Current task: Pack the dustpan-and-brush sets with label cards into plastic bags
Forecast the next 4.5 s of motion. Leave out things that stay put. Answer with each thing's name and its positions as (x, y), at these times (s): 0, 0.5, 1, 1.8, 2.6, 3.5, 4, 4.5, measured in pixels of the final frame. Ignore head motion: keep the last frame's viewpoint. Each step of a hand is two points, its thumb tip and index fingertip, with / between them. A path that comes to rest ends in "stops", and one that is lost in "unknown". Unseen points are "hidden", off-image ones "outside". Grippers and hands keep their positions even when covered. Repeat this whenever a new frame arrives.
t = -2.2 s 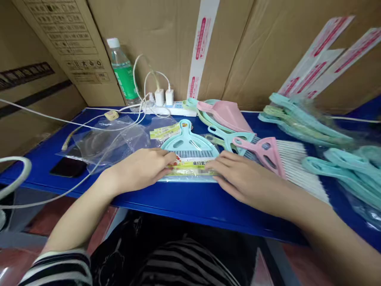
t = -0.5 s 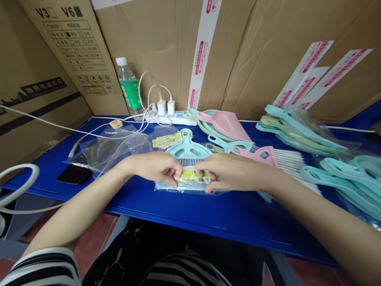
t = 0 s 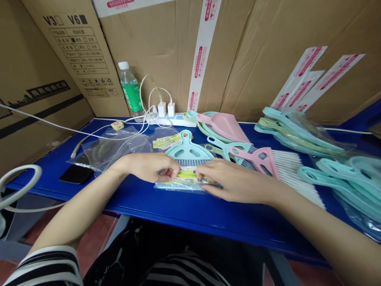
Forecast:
left hand: (170, 180)/(170, 185) (171, 188)/(173, 183) (171, 180)/(174, 179) (167, 175)/(179, 172) (175, 176)/(178, 173) stops
right hand: (202, 183)/(202, 185) (205, 177)/(207, 187) (221, 176)/(196, 177) (205, 178)/(196, 183) (197, 179)/(186, 178) stops

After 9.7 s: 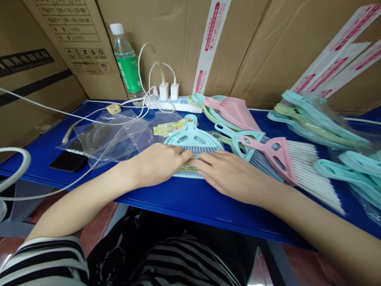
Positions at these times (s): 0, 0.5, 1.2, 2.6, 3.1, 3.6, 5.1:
left hand: (176, 161)/(182, 161) (174, 162)/(182, 163) (174, 164)/(180, 166) (172, 163)/(176, 164) (185, 176)/(178, 176) (168, 165)/(162, 158) (167, 157)/(184, 165)
right hand: (204, 168)/(188, 166) (202, 169)/(191, 169) (201, 169)/(193, 171) (207, 171)/(202, 174) (200, 168)/(189, 162) (212, 166)/(200, 146) (222, 173)/(206, 164)

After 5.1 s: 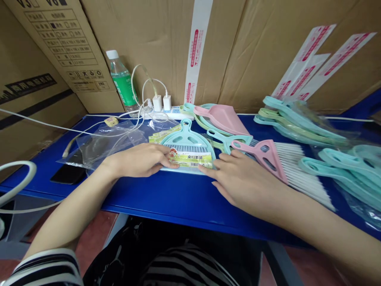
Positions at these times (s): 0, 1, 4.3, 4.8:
left hand: (161, 164)/(178, 171) (160, 164)/(156, 164) (197, 186)/(200, 193) (193, 175)/(195, 182)

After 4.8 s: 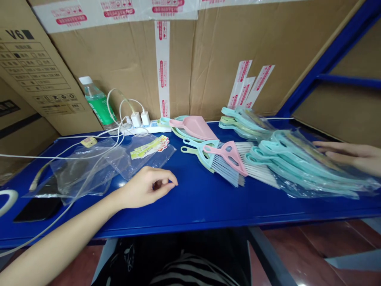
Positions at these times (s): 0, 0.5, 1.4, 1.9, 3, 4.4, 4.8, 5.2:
pink brush with white bristles: (236, 157) (236, 157) (236, 157) (235, 157) (237, 158) (228, 153) (226, 151) (225, 147)
pink dustpan: (197, 127) (197, 127) (197, 127) (197, 127) (197, 127) (204, 123) (202, 123) (192, 135)
clear plastic bag: (142, 157) (145, 157) (132, 164) (124, 165) (125, 174) (149, 171) stops
left hand: (173, 184)/(176, 189) (160, 168)/(162, 159) (152, 174)/(153, 168) (144, 169)/(143, 166) (147, 167)/(147, 167) (196, 131)/(198, 133) (191, 133)/(193, 136) unknown

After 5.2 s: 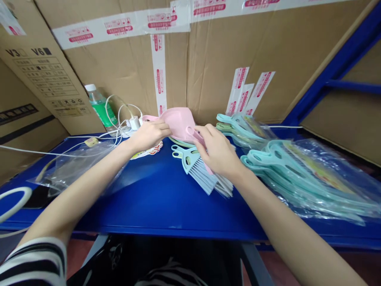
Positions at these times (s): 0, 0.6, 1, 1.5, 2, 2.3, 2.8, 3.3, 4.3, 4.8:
pink brush with white bristles: (211, 154) (203, 170) (200, 182) (204, 182) (165, 191) (150, 188) (146, 190) stops
pink dustpan: (180, 141) (147, 167) (146, 189) (150, 189) (148, 192) stops
right hand: (196, 140)/(188, 133) (175, 161)/(167, 157) (175, 173)/(171, 177) (179, 172)/(174, 176) (137, 184)/(130, 181) (123, 183)/(116, 182) (139, 203)/(127, 184) (134, 205)/(131, 180) (135, 206)/(136, 172) (134, 206)/(138, 171)

